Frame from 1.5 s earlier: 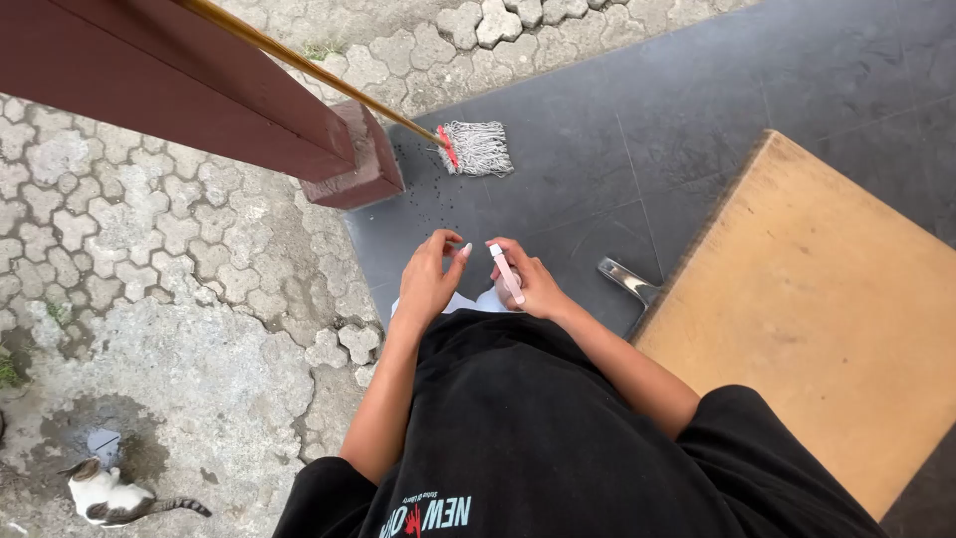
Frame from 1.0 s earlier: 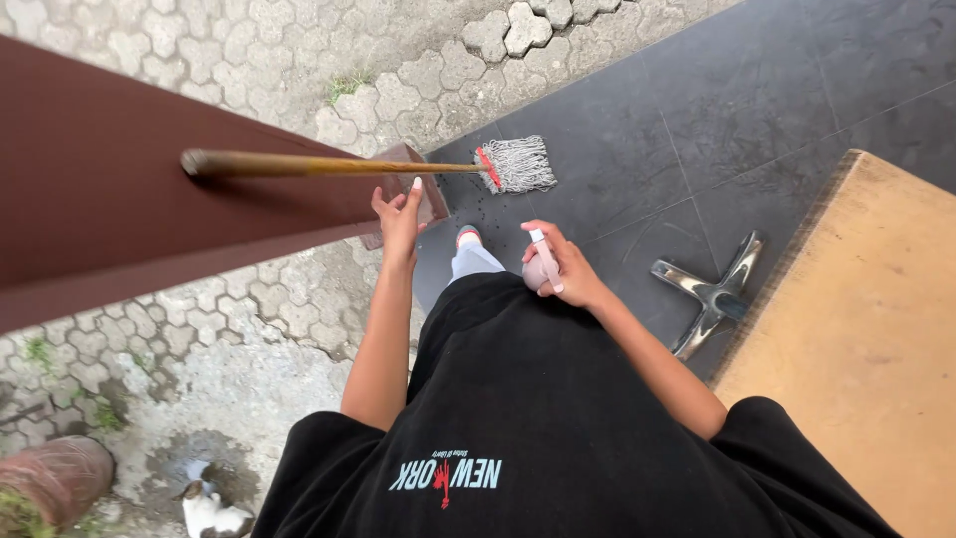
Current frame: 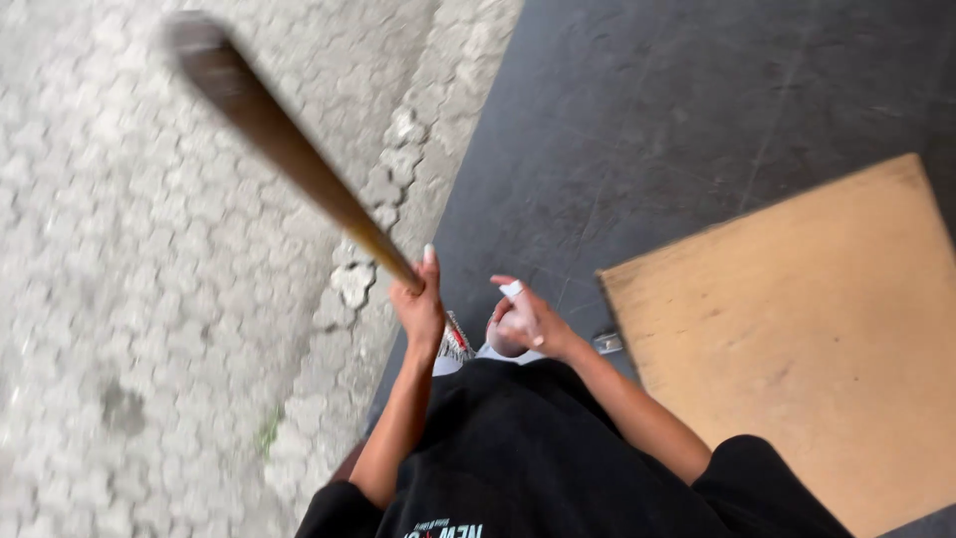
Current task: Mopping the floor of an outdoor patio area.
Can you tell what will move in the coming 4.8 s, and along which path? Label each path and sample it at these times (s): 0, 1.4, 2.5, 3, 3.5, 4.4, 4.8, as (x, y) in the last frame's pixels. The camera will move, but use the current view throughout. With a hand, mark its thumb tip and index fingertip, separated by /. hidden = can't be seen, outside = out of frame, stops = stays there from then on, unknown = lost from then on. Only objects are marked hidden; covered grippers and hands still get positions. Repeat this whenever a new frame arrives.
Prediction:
string mop with wooden handle: (381, 251) outside outside outside outside outside outside
pink spray bottle: (514, 320) outside outside outside outside outside outside
left hand: (428, 256)/(427, 296) outside outside outside outside outside outside
right hand: (500, 333)/(496, 279) outside outside outside outside outside outside

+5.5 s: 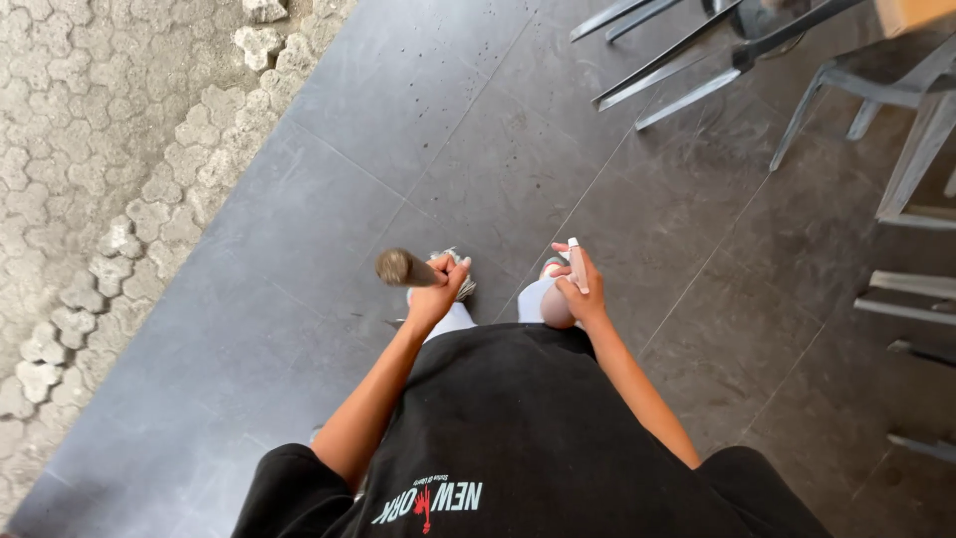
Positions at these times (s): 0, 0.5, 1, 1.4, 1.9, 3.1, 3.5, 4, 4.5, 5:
string mop with wooden handle: (418, 273) (555, 249) (590, 176) (644, 51) (798, 9) (769, 3) outside outside outside outside
pink spray bottle: (565, 290) (693, 262) (723, 220) (773, 108) (907, 6) outside outside outside hidden hidden
left hand: (465, 258)/(445, 276) (595, 215)/(580, 241) (651, 134)/(635, 161) (691, 49)/(671, 72) (802, 6)/(791, 17) outside/(792, 1) outside outside outside outside
right hand: (564, 279)/(564, 244) (685, 254)/(681, 230) (716, 217)/(710, 187) (755, 119)/(748, 86) (889, 15)/outside (844, 7)/outside outside outside outside outside

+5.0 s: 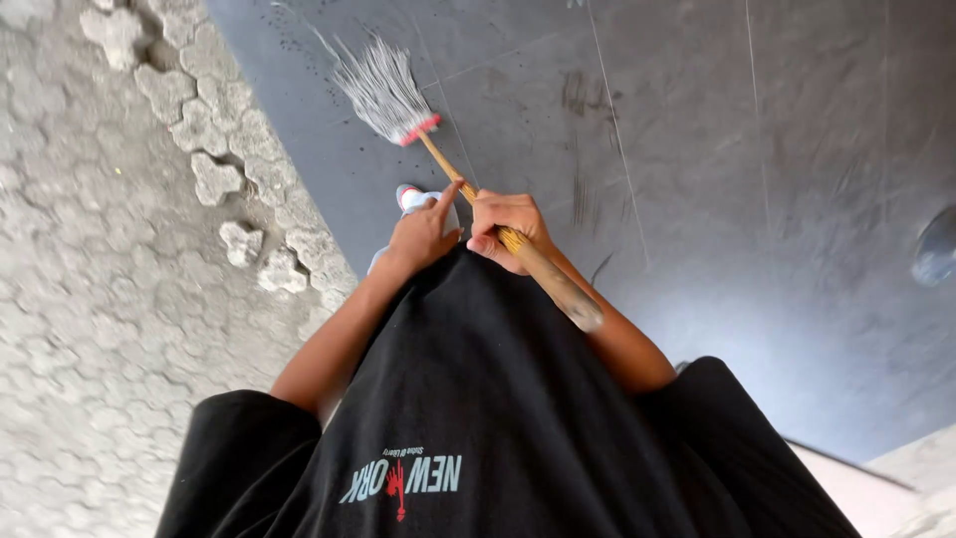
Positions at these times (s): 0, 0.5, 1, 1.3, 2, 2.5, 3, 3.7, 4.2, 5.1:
string mop with wooden handle: (466, 190) (510, 326) (508, 352) (533, 376) (535, 400) (473, 273) (474, 291) (419, 206) (340, 40) (324, 61)
left hand: (457, 232)/(458, 175) (490, 296)/(496, 278) (489, 310)/(499, 299) (518, 334)/(533, 324) (499, 349)/(535, 347) (484, 288)/(486, 258) (506, 317)/(507, 302) (462, 253)/(449, 236) (408, 118)/(391, 102) (374, 123)/(359, 109)
right hand: (466, 246)/(483, 240) (538, 449)/(544, 436) (560, 523)/(612, 510) outside outside (526, 381)/(532, 381) (548, 417)/(550, 414) (462, 314)/(462, 312) (393, 161)/(385, 158) (346, 192)/(346, 153)

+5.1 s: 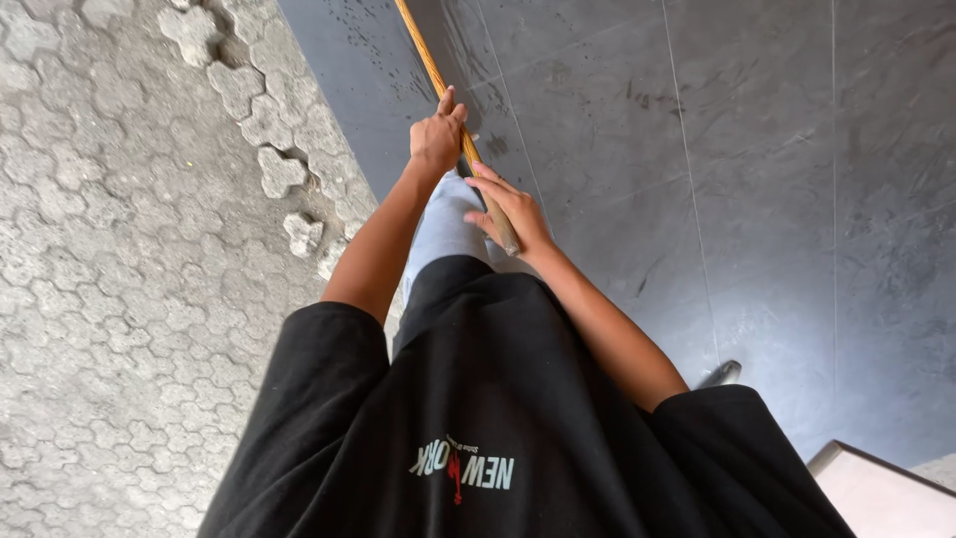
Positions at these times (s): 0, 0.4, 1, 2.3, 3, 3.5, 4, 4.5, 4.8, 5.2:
string mop with wooden handle: (438, 82) (460, 205) (396, 118) (325, 75) (353, 160) outside outside (329, 161) (363, 197) (304, 102)
left hand: (468, 135)/(455, 121) (479, 227)/(480, 213) (461, 215)/(474, 189) (432, 149)/(431, 93) (470, 278)/(480, 256) (289, 9)/outside (278, 12)/outside (430, 230)/(430, 227) (468, 292)/(467, 282) (398, 201)/(396, 190)
right hand: (465, 217)/(469, 180) (508, 376)/(498, 350) (455, 253)/(451, 256) (391, 206)/(390, 214) (450, 327)/(440, 332) (239, 44)/(227, 44) (223, 49)/(216, 53) (398, 300)/(392, 305) (447, 352)/(437, 359) (378, 254)/(369, 256)

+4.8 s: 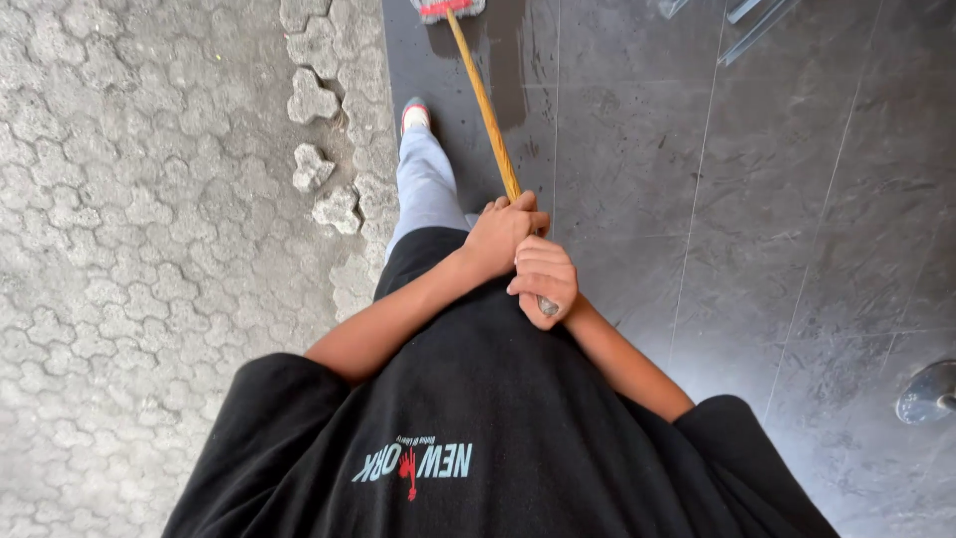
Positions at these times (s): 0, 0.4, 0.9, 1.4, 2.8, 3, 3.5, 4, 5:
string mop with wooden handle: (485, 108) (453, 0) outside outside outside outside outside outside (354, 38)
left hand: (533, 243)/(535, 233) (491, 136)/(493, 125) outside outside outside outside outside outside (423, 136)/(419, 125)
right hand: (525, 280)/(517, 281) (475, 170)/(470, 167) outside outside outside outside outside outside (381, 177)/(370, 179)

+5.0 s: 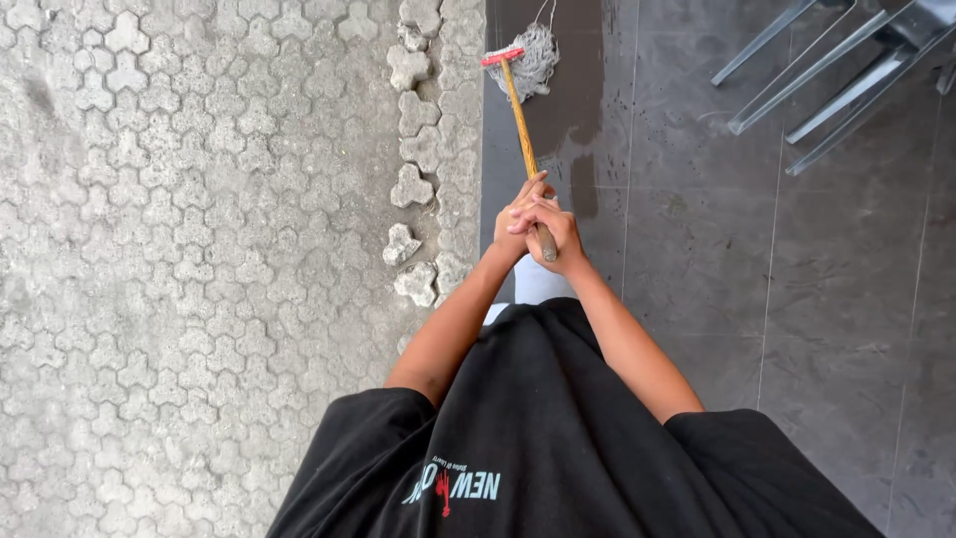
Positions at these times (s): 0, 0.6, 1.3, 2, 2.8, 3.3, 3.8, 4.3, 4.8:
string mop with wooden handle: (521, 127) outside outside (510, 173) (516, 102) outside (521, 20) (491, 168) (505, 209)
left hand: (553, 206)/(551, 197) (559, 33)/(564, 17) (591, 30)/(586, 23) (545, 246)/(538, 237) (544, 201)/(541, 195) (547, 75)/(549, 64) (537, 126)/(544, 117) (519, 252)/(511, 236) (526, 272)/(526, 246)
right hand: (527, 229)/(521, 228) (543, 7)/(535, 1) (577, 10)/outside (523, 276)/(509, 272) (528, 216)/(499, 199) (537, 61)/(508, 26) (526, 133)/(499, 108) (494, 297)/(464, 279) (489, 311)/(467, 301)

